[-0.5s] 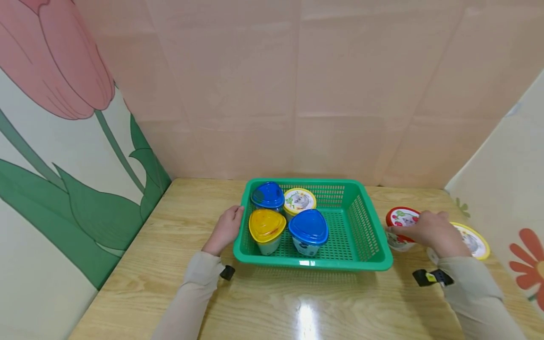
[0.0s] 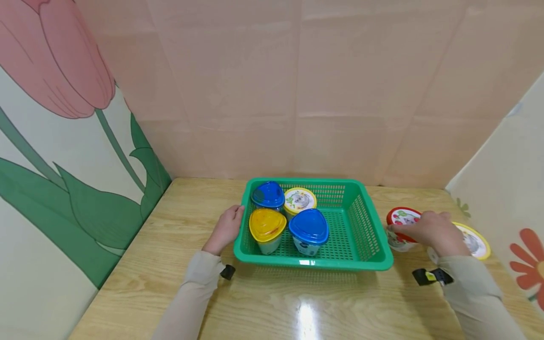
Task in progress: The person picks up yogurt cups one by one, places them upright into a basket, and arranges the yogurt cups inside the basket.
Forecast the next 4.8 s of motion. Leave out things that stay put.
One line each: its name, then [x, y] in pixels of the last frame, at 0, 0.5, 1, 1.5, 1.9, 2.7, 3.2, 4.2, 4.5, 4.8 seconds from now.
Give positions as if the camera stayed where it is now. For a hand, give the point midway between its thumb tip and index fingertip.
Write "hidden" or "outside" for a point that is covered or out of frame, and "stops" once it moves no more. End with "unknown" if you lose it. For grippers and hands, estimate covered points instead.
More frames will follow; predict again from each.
yogurt cup with round red-rimmed lid: [402, 227] [403, 226] [404, 224] [405, 218] [405, 211] [405, 205] [403, 200] [381, 192] [372, 191] [366, 192]
right hand: [418, 228] [418, 229] [418, 227] [420, 222] [420, 218] [421, 209] [419, 205] [396, 193] [387, 193] [379, 192]

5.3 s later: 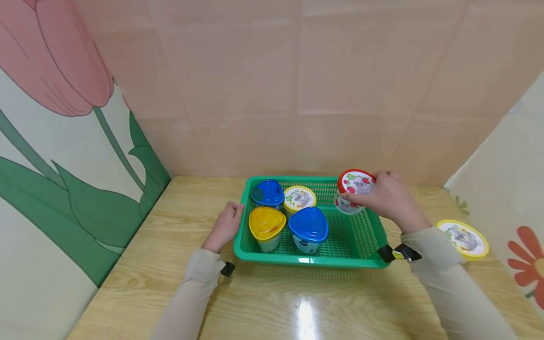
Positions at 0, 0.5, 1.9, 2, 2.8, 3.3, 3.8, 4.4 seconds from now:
yogurt cup with round red-rimmed lid: [355, 191] [344, 195] [335, 203] stops
right hand: [367, 191] [356, 195] [347, 200] [346, 200] [345, 205] [344, 206] [353, 198] [371, 194]

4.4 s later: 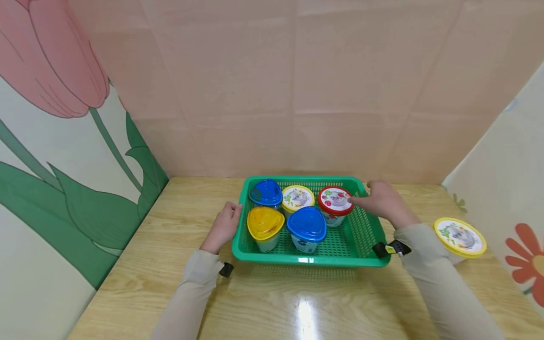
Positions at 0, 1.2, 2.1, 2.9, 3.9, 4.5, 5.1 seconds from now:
yogurt cup with round yellow-rimmed lid: [457, 241] [457, 241] [457, 241] [450, 240] [446, 238] [441, 233] [434, 222]
right hand: [369, 193] [427, 206] [458, 228] [464, 239] [466, 239] [462, 233] [457, 226]

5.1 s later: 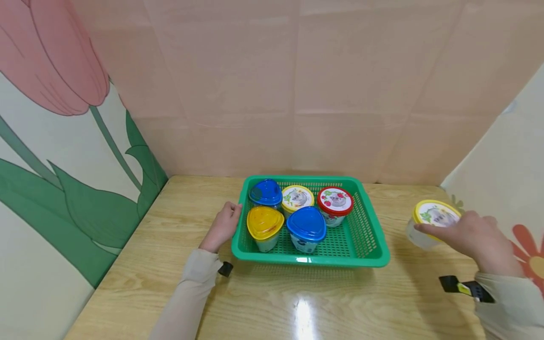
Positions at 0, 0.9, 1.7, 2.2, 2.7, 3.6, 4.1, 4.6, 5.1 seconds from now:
yogurt cup with round yellow-rimmed lid: [434, 223] [418, 213] [401, 210] [389, 210] [378, 212] [361, 215] [356, 218] [351, 220] [348, 223]
right hand: [456, 227] [439, 219] [421, 211] [407, 212] [395, 212] [378, 215] [372, 218] [366, 221] [363, 226]

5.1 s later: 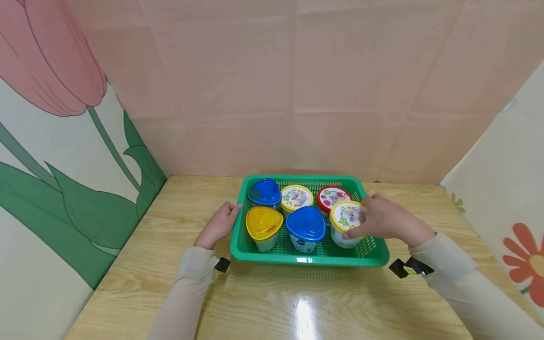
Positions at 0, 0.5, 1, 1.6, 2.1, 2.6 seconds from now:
yogurt cup with round yellow-rimmed lid: [348, 223] [345, 226] [343, 229] stops
right hand: [363, 226] [359, 229] [358, 232] stops

